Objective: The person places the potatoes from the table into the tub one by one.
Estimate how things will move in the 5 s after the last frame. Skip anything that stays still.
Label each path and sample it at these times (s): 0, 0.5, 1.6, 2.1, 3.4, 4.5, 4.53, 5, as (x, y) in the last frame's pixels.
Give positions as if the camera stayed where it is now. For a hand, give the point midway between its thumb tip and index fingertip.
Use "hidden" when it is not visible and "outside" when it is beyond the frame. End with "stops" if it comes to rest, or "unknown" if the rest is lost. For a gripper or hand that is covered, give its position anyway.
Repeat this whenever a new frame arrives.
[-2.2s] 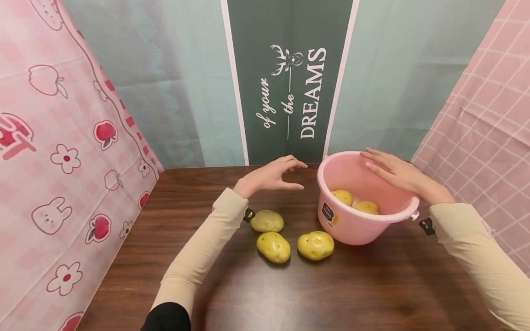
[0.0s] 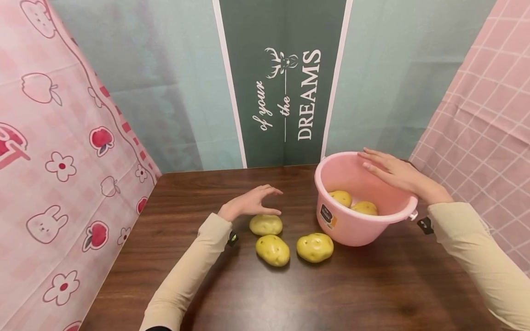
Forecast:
pale yellow potato: (266, 224) (266, 224) (267, 223) (267, 224) (269, 217) (274, 208) stops
left hand: (286, 205) (283, 212) (282, 222) (281, 225) (284, 217) (289, 209) (289, 209) (292, 206)

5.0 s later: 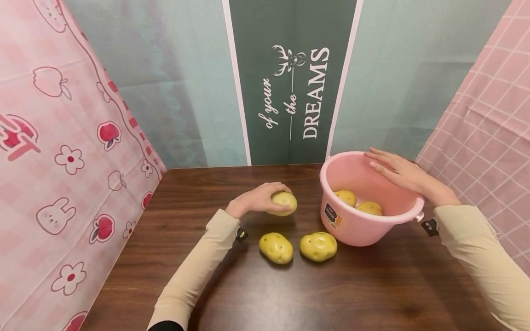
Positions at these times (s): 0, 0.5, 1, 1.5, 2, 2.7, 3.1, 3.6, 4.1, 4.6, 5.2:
pale yellow potato: (282, 203) (287, 199) (290, 196) (293, 192) (295, 190) (298, 187) (300, 185) (302, 184) (305, 180) (306, 177) (309, 174)
left hand: (297, 205) (301, 200) (304, 196) (307, 194) unknown

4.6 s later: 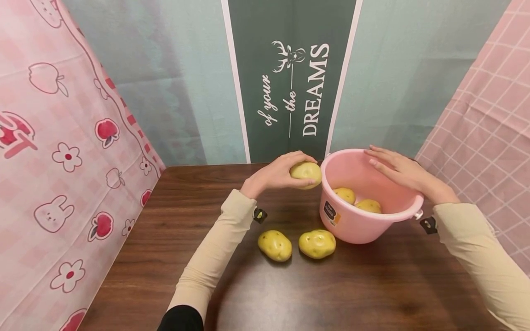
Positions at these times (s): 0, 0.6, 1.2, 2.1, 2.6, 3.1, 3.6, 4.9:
pale yellow potato: (306, 175) (308, 172) (313, 171) (320, 169) (326, 168) (331, 168) (336, 168) (341, 168)
left hand: (321, 174) (324, 172) (328, 170) (337, 169) (342, 169) (348, 169) (354, 170) (359, 170)

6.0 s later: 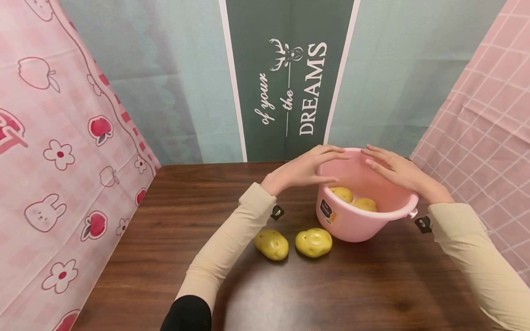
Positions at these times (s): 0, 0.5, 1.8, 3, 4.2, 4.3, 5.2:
left hand: (351, 170) (338, 173) (317, 185) (303, 204) (296, 221) (296, 223) (294, 235)

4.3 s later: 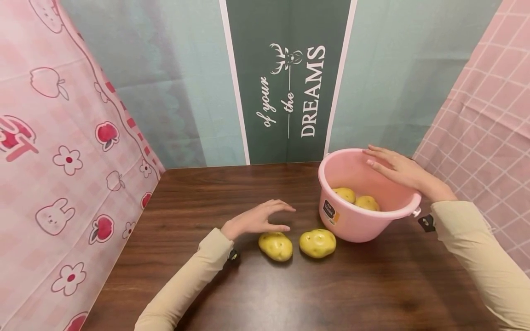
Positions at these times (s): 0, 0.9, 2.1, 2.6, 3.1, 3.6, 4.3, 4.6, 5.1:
yellow potato with dark spots: (276, 246) (276, 246) (277, 246) (278, 246) (279, 245) (280, 241) (282, 234) (285, 231) (288, 227)
left hand: (298, 223) (296, 235) (295, 252) (294, 254) (294, 254) (296, 249) (298, 241) (300, 239) (302, 234)

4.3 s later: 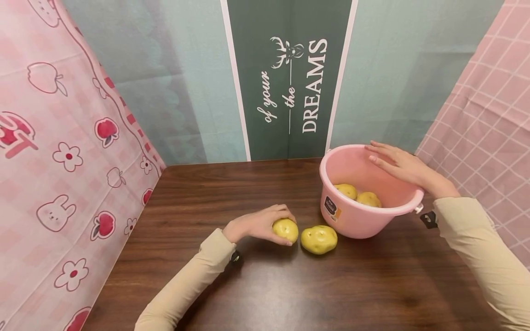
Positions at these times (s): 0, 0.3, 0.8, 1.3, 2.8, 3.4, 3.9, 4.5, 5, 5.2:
yellow potato with dark spots: (283, 231) (286, 228) (288, 224) (288, 219) (295, 209) (300, 205) (302, 202) (303, 199) (306, 196) (307, 194)
left hand: (299, 238) (301, 236) (303, 231) (303, 227) (311, 215) (316, 211) (318, 208) (319, 204) (323, 200) (325, 199)

